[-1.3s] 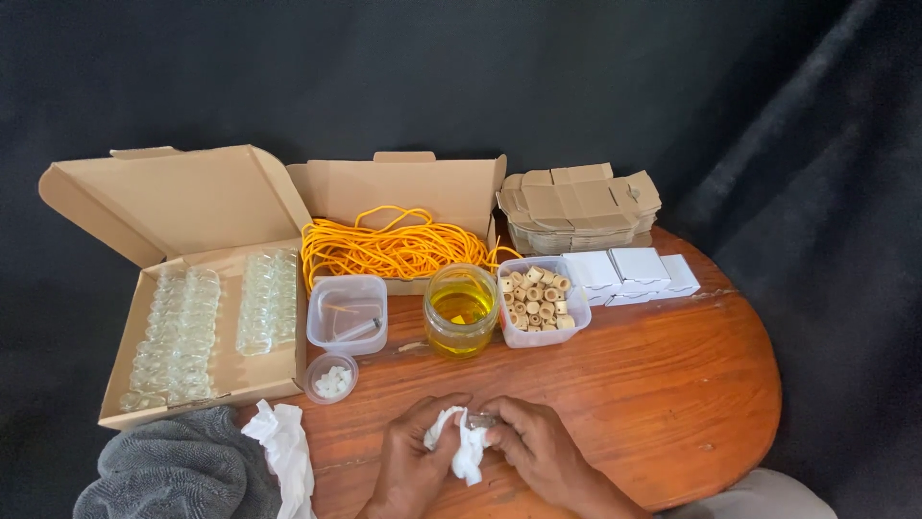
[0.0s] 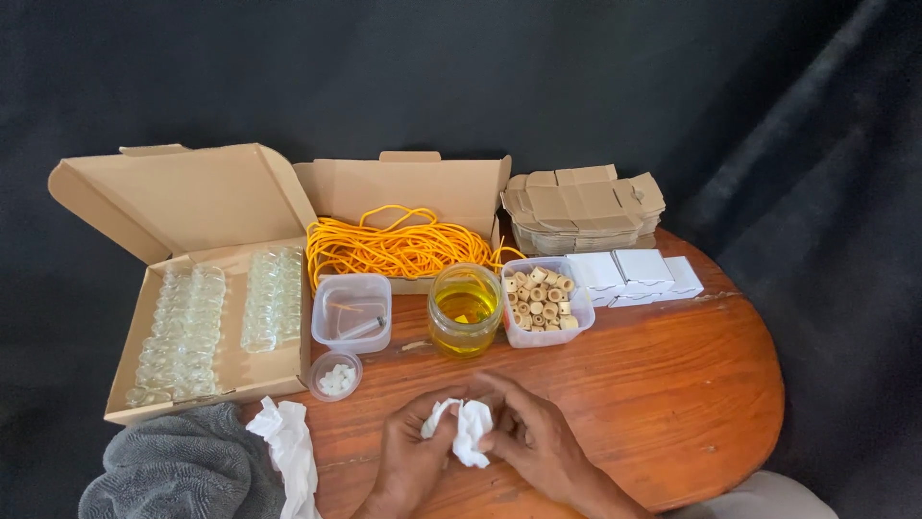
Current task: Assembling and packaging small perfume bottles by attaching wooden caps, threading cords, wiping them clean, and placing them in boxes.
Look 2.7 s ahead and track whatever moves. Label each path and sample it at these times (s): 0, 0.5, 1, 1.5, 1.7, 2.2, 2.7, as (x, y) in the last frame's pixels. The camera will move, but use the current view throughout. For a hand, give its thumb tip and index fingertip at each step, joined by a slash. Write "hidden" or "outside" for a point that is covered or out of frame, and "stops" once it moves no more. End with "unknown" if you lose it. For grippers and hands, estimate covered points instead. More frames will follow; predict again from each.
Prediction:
small clear glass perfume bottle: hidden hidden (493, 415) (480, 420) (464, 409) (444, 391) hidden
small crumpled white tissue: (464, 430) (464, 430) (480, 438) (486, 461) (487, 449) (478, 471) (493, 459)
left hand: (458, 409)/(469, 393) (458, 411)/(469, 396) (472, 420)/(484, 397) (484, 435)/(482, 427) (471, 423)/(474, 408) (446, 401)/(447, 388) (487, 452)/(497, 433)
right hand: (477, 433)/(471, 384) (474, 443)/(472, 405) (507, 400)/(497, 421) (484, 443)/(490, 401) (477, 448)/(489, 386) (468, 451)/(465, 445) (490, 438)/(483, 395)

